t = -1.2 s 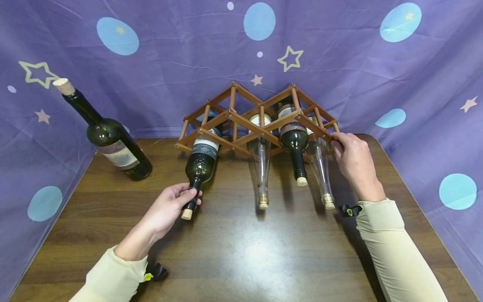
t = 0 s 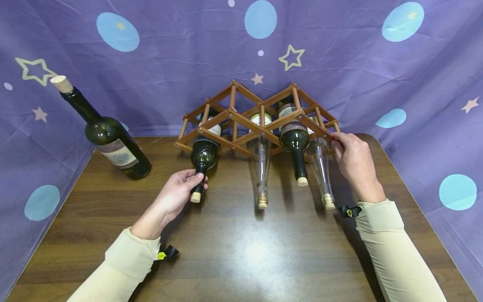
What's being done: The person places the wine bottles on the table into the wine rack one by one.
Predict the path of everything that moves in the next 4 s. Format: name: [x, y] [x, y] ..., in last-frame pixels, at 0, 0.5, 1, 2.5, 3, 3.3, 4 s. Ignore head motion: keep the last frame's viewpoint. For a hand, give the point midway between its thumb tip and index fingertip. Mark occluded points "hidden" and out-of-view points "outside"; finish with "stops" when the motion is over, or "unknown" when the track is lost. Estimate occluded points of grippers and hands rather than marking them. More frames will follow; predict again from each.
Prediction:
left hand: [198, 175] [198, 173] [191, 169] [127, 149] [104, 144] [107, 140] [111, 142]
right hand: [328, 138] [328, 138] [327, 138] [319, 142] [315, 150] stops

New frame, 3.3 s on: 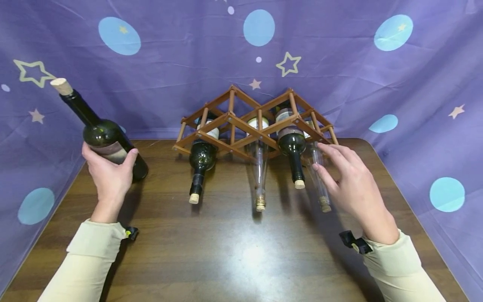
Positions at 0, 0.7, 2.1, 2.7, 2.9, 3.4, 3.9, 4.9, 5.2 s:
dark wine bottle with mauve and cream label: [109, 142] [110, 143] [120, 131] [153, 132] [163, 134] [190, 141] [209, 149] [214, 152] [214, 151]
left hand: [106, 143] [109, 145] [131, 134] [162, 136] [173, 137] [197, 140] [214, 145] [222, 149] [225, 150]
right hand: [311, 155] [311, 156] [308, 148] [297, 149] [292, 150] [269, 155] [249, 164] stops

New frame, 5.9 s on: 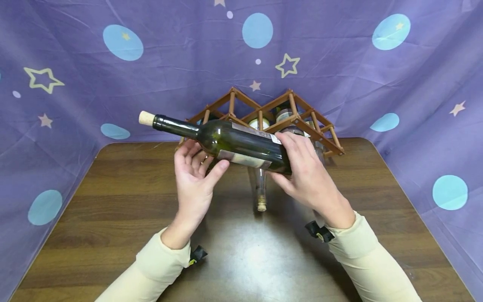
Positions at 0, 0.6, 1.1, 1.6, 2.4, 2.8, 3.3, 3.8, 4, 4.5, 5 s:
dark wine bottle with mauve and cream label: [232, 143] [244, 143] [249, 153] [246, 164] [243, 167] [240, 168] [236, 166] [232, 164] [227, 163] [219, 165] [212, 172]
left hand: [205, 151] [174, 151] [190, 152] [206, 160] [207, 168] [203, 169] [199, 175] [191, 176] [188, 177] [183, 184] [179, 198]
right hand: [267, 153] [278, 152] [284, 158] [283, 164] [281, 166] [281, 163] [286, 158] [300, 145] [309, 137] [321, 132] [319, 136]

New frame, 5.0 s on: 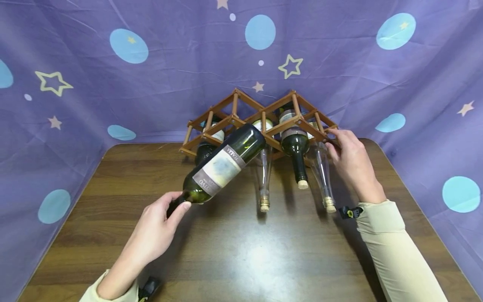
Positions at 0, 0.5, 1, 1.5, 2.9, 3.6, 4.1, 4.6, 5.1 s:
dark wine bottle with mauve and cream label: [214, 173] [206, 176] [207, 175] [212, 173] [225, 169] [229, 167] [231, 160] [233, 148] [233, 141]
left hand: [182, 198] [180, 211] [183, 211] [189, 210] [212, 210] [221, 207] [224, 198] [228, 181] [230, 171]

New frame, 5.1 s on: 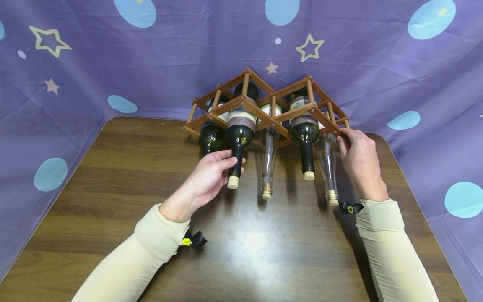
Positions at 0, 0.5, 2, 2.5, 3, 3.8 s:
left hand: [235, 157] [234, 150] [234, 148] [234, 148] [235, 147] [230, 146]

